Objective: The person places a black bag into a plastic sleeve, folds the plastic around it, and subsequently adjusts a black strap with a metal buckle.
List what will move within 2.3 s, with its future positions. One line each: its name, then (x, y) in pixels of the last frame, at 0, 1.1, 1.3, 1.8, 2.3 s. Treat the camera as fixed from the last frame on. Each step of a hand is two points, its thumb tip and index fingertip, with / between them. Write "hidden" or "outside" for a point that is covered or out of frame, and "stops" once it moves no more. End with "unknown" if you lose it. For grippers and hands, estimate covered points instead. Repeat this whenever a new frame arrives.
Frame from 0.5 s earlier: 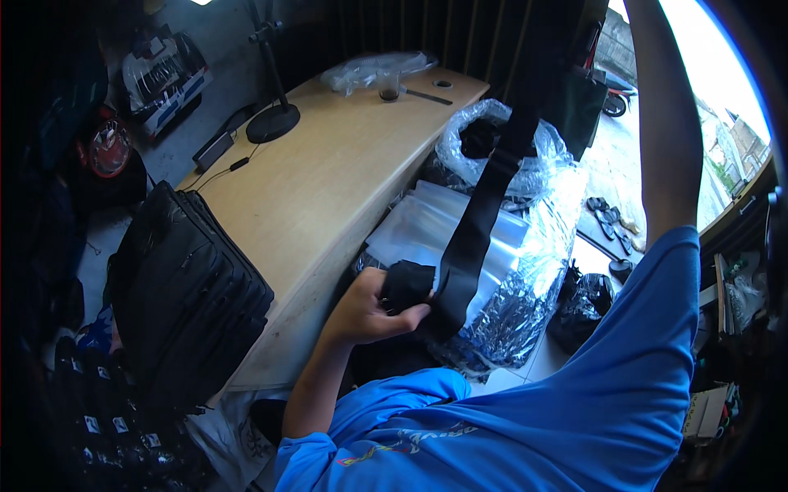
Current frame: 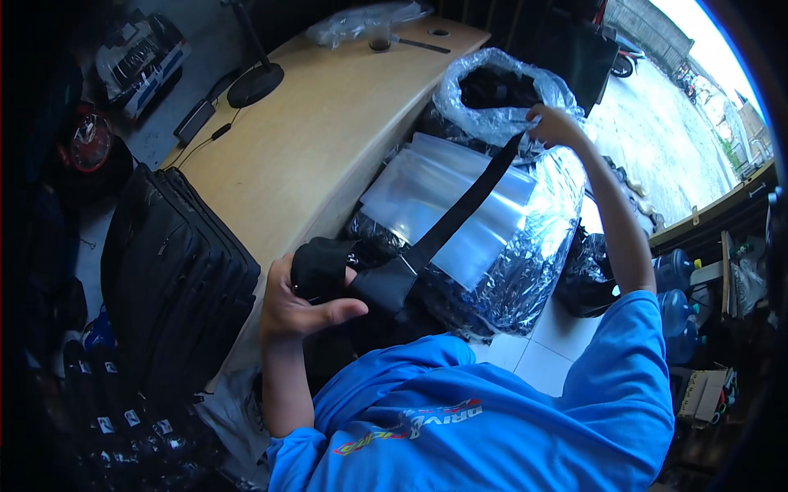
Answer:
black strap with metal buckle: (406, 266) (301, 151) (272, 181) (249, 210) (250, 217)
left hand: (364, 313)/(347, 278) (252, 189)/(311, 197) (251, 188)/(302, 195) (234, 211)/(250, 190) (267, 206)/(273, 185)
right hand: (523, 133)/(521, 114) (265, 14)/(203, 19) (242, 113)/(199, 119) (243, 152)/(215, 153) (221, 144)/(194, 147)

